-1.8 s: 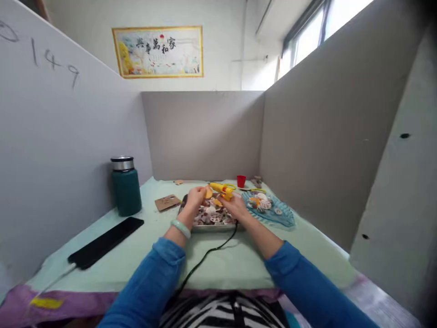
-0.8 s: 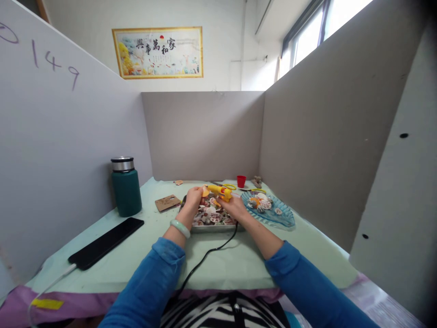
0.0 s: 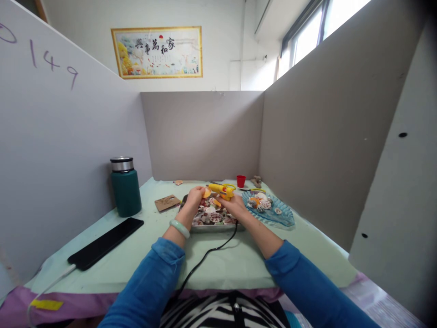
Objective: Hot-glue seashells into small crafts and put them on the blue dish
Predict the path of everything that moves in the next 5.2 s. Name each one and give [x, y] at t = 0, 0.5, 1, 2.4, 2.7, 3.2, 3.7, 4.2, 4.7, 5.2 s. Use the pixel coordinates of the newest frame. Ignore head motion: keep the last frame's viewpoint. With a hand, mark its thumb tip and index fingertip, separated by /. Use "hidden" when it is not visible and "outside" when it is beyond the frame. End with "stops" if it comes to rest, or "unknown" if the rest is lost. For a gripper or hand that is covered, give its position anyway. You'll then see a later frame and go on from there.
yellow hot glue gun: [224, 190] [225, 190] [224, 191] [224, 189] [228, 187] [232, 183] stops
orange scallop shell: [207, 193] [208, 193] [207, 194] [204, 191] [214, 193] [218, 191] stops
left hand: [209, 190]/[208, 191] [207, 190]/[208, 192] [208, 190]/[208, 193] [205, 189]/[207, 190] [214, 189]/[218, 189] [214, 192]/[216, 194] [199, 215]/[200, 212] [212, 214]/[209, 212] [210, 211]/[209, 210] [210, 189]/[208, 188]
right hand: [218, 198]/[220, 202] [219, 197]/[220, 200] [219, 198]/[219, 200] [219, 197]/[220, 199] [220, 194]/[221, 196] [225, 191]/[225, 195] stops

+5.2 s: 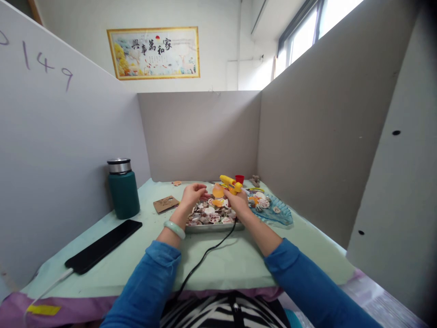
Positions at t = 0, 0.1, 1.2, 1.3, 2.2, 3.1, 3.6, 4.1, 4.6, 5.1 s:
left hand: [208, 190]/[206, 188] [210, 189]/[207, 188] [215, 188]/[215, 193] [217, 190]/[216, 195] [220, 194]/[219, 195] [219, 194]/[220, 192] [219, 194]/[220, 193] [219, 194]/[220, 194] [216, 188]/[215, 192] [215, 188]/[213, 193]

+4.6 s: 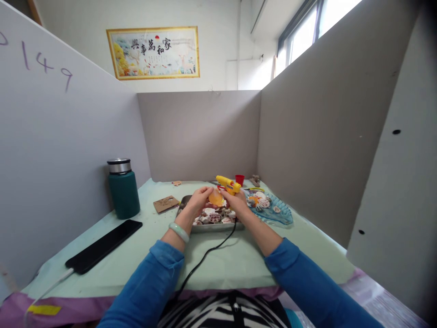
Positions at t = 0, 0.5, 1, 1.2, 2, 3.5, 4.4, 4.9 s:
orange scallop shell: [216, 198] [215, 198] [216, 197] [218, 198] [205, 192] [205, 193] [206, 192] [208, 192]
left hand: [216, 188]/[215, 192] [215, 188]/[213, 193] [216, 188]/[216, 191] [219, 193]/[217, 191] [206, 184]/[204, 187] [206, 184]/[204, 187] [207, 185]/[206, 187] [209, 188]/[208, 190]

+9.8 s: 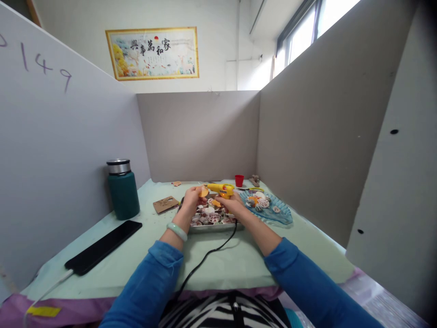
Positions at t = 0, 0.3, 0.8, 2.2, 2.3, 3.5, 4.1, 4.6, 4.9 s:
yellow hot glue gun: [223, 189] [222, 190] [225, 187] [228, 185] stops
orange scallop shell: [204, 192] [203, 191] [203, 192] [212, 196] stops
left hand: [205, 188]/[205, 189] [202, 186]/[203, 189] [204, 188]/[204, 189] [217, 193]/[213, 193] stops
right hand: [217, 198]/[218, 202] [217, 198]/[219, 201] [219, 194]/[221, 199] [220, 193]/[224, 198] [219, 194]/[223, 197] [220, 193]/[225, 198] [221, 192]/[225, 197] [219, 190]/[222, 194] [220, 190]/[223, 193]

